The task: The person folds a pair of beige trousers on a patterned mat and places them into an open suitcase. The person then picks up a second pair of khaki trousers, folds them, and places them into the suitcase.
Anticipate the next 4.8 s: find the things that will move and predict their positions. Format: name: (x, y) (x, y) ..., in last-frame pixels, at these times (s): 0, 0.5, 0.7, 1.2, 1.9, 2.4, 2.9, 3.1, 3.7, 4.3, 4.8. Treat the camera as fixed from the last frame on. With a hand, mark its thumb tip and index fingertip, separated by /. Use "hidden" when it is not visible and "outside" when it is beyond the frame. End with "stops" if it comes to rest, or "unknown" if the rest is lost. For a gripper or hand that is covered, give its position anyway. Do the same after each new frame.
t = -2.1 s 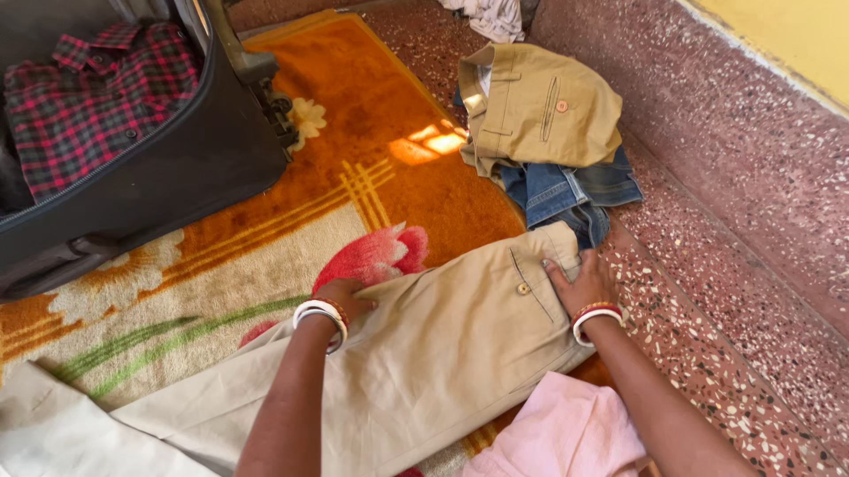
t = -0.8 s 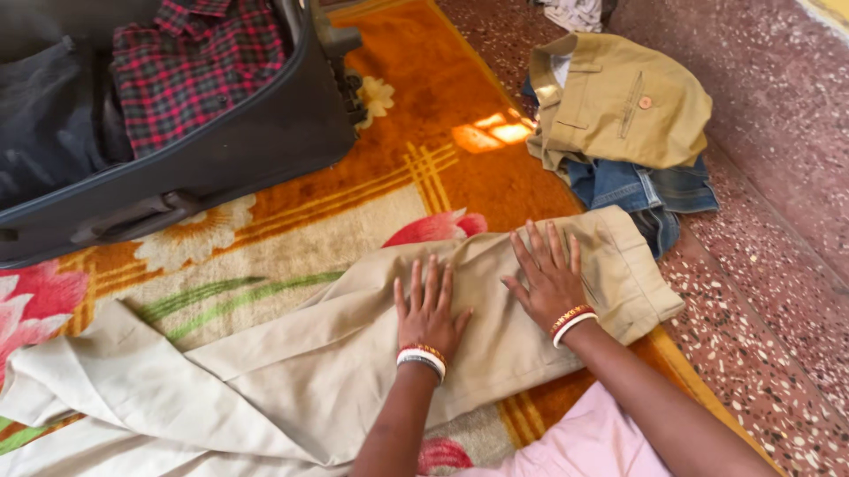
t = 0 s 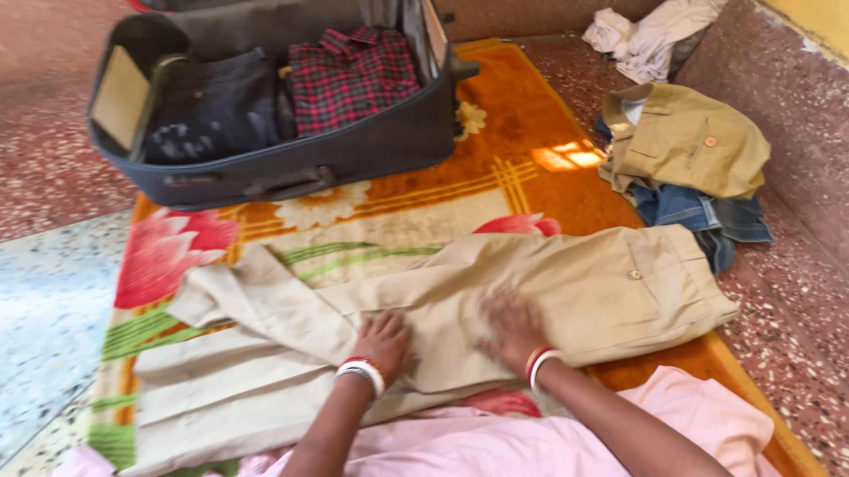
beige trousers: (431, 318) (415, 319) (423, 316) (416, 327) (423, 323) (422, 323) (425, 327) (424, 323) (428, 316) (406, 298) (419, 321)
left hand: (413, 353)/(407, 329) (337, 361)/(344, 341) (339, 394)/(334, 377) (298, 446)/(313, 435) (161, 373)/(184, 377) (189, 391)/(149, 391) (169, 428)/(164, 430) (164, 436)/(153, 440) (173, 408)/(159, 405) (97, 280)/(70, 276) (161, 391)/(161, 388)
right hand: (479, 342)/(484, 299) (388, 374)/(386, 357) (369, 374)/(364, 351) (377, 396)/(349, 393) (286, 321)/(291, 302) (286, 414)/(263, 407) (351, 408)/(348, 399) (354, 410)/(352, 403) (363, 363)/(363, 355) (349, 332)/(349, 321) (348, 407)/(354, 393)

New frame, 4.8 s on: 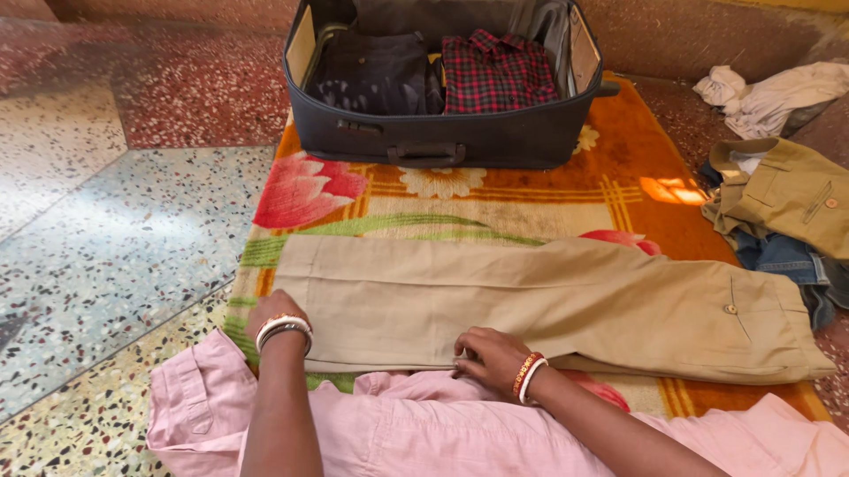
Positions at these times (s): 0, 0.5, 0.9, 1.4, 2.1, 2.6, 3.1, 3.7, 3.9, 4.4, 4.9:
beige trousers: (533, 305) (539, 297) (536, 300) (537, 301) (512, 304) (522, 301) (529, 302) (531, 308) (525, 308) (520, 304) (527, 309)
left hand: (286, 312)/(284, 310) (303, 360)/(312, 345) (306, 337)/(313, 331) (306, 354)/(309, 341) (512, 365)/(516, 342) (489, 350)/(500, 337) (500, 366)/(504, 360) (520, 356)/(511, 347) (504, 304)/(488, 273) (504, 323)/(471, 286) (516, 255)/(510, 253)
right hand: (460, 365)/(464, 355) (458, 367)/(459, 356) (465, 350)/(466, 346) (464, 363)/(463, 358) (596, 366)/(597, 351) (594, 358)/(590, 342) (602, 361)/(603, 357) (577, 350)/(584, 343) (524, 315)/(527, 293) (567, 303)/(583, 276) (577, 297)/(591, 274)

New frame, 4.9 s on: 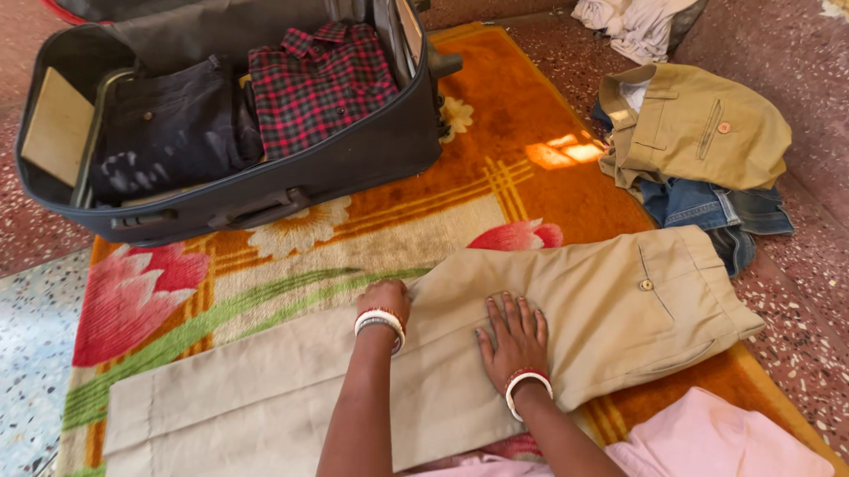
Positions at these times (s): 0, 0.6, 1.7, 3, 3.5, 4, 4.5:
beige trousers: (431, 360) (437, 358) (425, 354) (449, 346) (454, 352) (451, 353) (429, 357)
left hand: (408, 295)/(403, 291) (405, 293)/(388, 267) (394, 338)/(355, 307) (522, 351)/(495, 312) (530, 351)/(499, 311) (530, 354)/(498, 313) (530, 386)/(505, 337)
right hand: (481, 332)/(492, 298) (479, 331)/(490, 297) (482, 293)/(486, 255) (678, 275)/(711, 284) (703, 281)/(733, 283) (627, 306)/(637, 265) (579, 297)/(598, 265)

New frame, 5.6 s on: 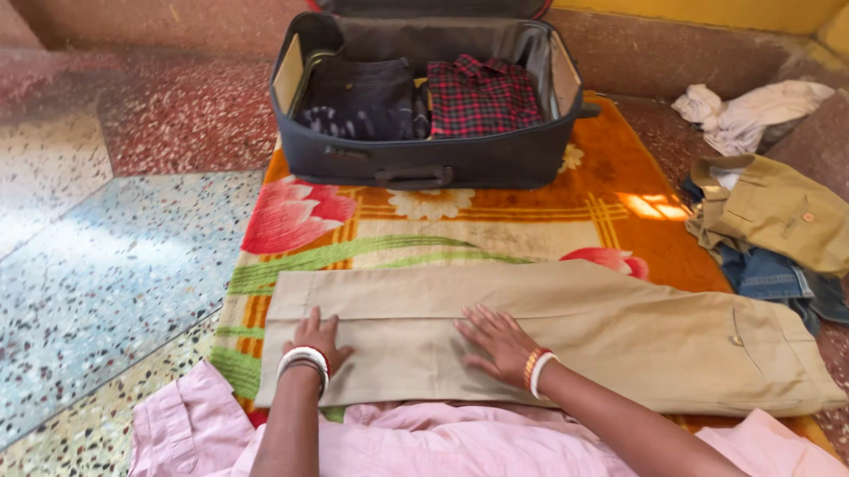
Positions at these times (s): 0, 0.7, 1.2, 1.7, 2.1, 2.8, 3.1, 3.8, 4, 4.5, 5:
beige trousers: (531, 334) (518, 331) (526, 333) (547, 340) (601, 344) (587, 346) (586, 342) (583, 339) (589, 340) stops
left hand: (353, 351)/(332, 314) (286, 345)/(261, 340) (280, 343)/(273, 340) (328, 301)/(321, 294) (470, 322)/(468, 311) (418, 349)/(403, 311) (425, 351)/(407, 309) (439, 380)/(415, 314) (441, 379)/(412, 314) (445, 380)/(415, 320) (455, 300)/(428, 271)
right hand: (468, 362)/(457, 324) (395, 388)/(379, 357) (382, 402)/(368, 371) (438, 400)/(427, 389) (486, 355)/(482, 342) (492, 353)/(509, 326) (504, 339)/(497, 313) (444, 347)/(446, 311) (465, 350)/(480, 314) (471, 349)/(486, 311) (473, 351)/(486, 312)

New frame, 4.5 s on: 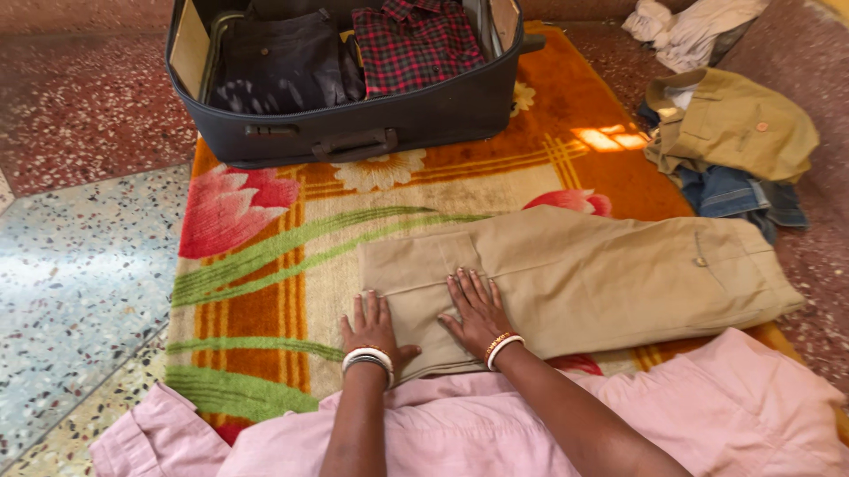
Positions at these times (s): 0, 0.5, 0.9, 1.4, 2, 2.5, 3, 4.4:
beige trousers: (560, 284) (558, 286) (557, 283) (566, 293) (561, 287) (505, 292) (538, 291) (546, 295)
left hand: (418, 352)/(379, 296) (418, 268)/(386, 243) (402, 266)/(371, 246) (379, 295)/(344, 300) (368, 248)/(362, 249) (313, 241)/(304, 240) (469, 246)/(448, 236) (416, 338)/(391, 323)
right hand: (441, 316)/(451, 274) (444, 317)/(451, 276) (442, 315)/(450, 274) (437, 321)/(446, 280) (428, 284)/(445, 258) (377, 295)/(385, 283) (458, 342)/(443, 343) (481, 364)/(480, 334)

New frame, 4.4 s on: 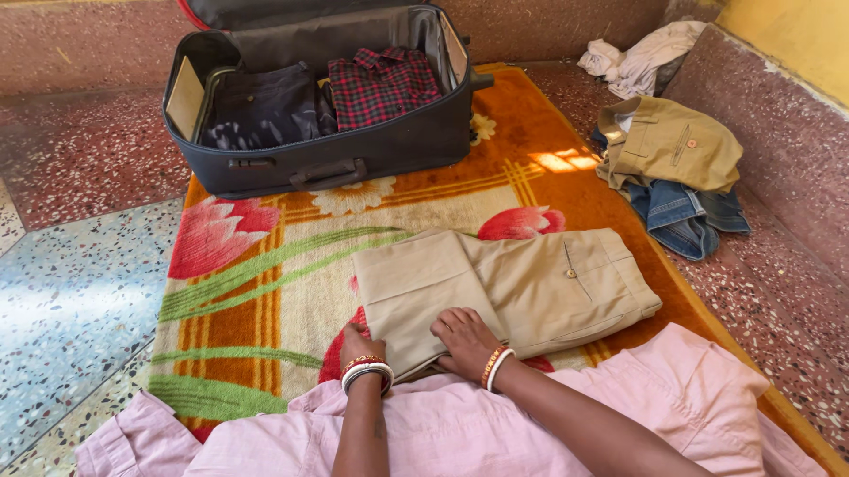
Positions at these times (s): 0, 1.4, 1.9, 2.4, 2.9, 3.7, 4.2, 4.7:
beige trousers: (497, 294) (499, 291) (492, 294) (491, 294) (442, 286) (434, 296) (438, 291) (434, 288)
left hand: (382, 342)/(359, 329) (433, 315)/(408, 281) (392, 298)/(357, 289) (371, 294)/(355, 290) (335, 283)/(312, 265) (429, 322)/(405, 287) (355, 286)/(330, 270) (322, 289)/(297, 291)
right hand: (439, 361)/(437, 332) (437, 295)/(446, 262) (444, 309)/(458, 273) (441, 307)/(456, 273) (393, 313)/(408, 275) (501, 294)/(517, 263) (436, 282)/(447, 249) (385, 282)/(401, 252)

